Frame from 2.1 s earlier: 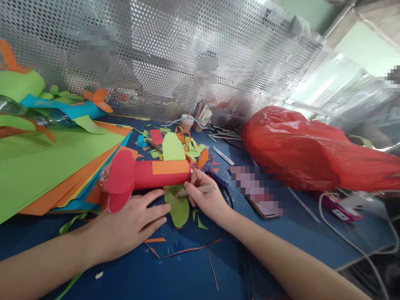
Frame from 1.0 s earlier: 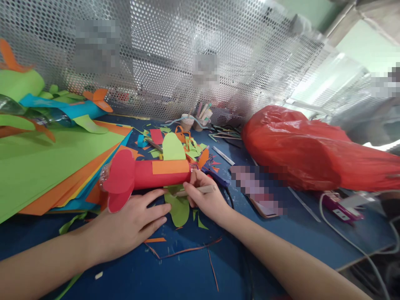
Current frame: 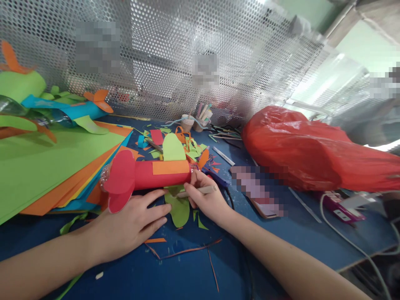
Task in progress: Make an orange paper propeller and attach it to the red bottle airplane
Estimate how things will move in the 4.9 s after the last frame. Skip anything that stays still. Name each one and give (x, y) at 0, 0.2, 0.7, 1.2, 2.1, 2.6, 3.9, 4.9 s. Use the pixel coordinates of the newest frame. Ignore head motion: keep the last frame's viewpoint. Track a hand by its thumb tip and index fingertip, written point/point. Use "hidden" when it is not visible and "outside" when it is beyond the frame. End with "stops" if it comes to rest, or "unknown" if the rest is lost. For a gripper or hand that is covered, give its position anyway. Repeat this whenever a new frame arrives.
gray marker pen: (196, 193) (196, 192) (196, 193) (203, 190) (203, 183) (199, 187) stops
right hand: (184, 185)/(193, 188) (183, 185)/(193, 188) (184, 186)/(194, 189) (189, 181)/(192, 190) (193, 172)/(202, 182) (187, 176)/(196, 184) stops

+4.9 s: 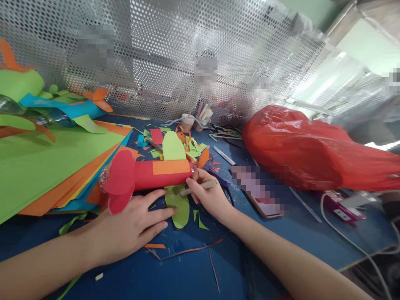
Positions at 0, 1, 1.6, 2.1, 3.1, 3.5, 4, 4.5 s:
right hand: (185, 178)/(195, 185) (188, 177)/(197, 185) (189, 178)/(198, 185) (189, 178)/(198, 185) (190, 178)/(199, 184) (189, 177)/(199, 184) (196, 172)/(200, 182) (194, 178)/(196, 187)

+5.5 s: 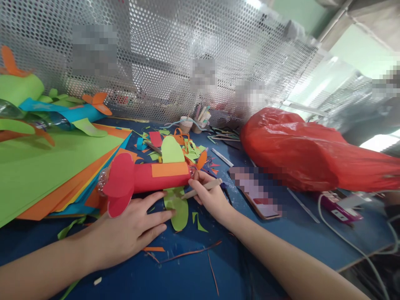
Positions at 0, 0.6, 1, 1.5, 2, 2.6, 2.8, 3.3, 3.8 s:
right hand: (188, 179)/(198, 186) (188, 182)/(197, 188) (188, 182)/(197, 187) (188, 183)/(197, 188) (189, 183)/(198, 188) (195, 176)/(196, 186) (186, 180)/(193, 189) stops

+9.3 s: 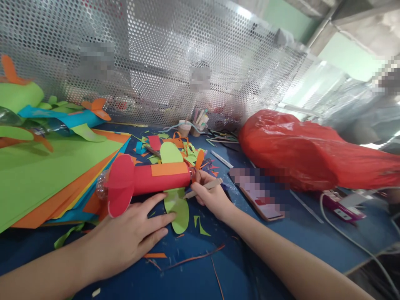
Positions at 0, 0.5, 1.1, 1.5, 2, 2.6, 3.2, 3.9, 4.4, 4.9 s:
right hand: (191, 185)/(200, 186) (189, 186)/(198, 185) (189, 187)/(197, 187) (190, 187)/(198, 187) (191, 186)/(199, 186) (190, 188)/(198, 187) (189, 190)/(197, 189) (189, 189)/(198, 188) (191, 178)/(195, 186) (182, 190)/(195, 191)

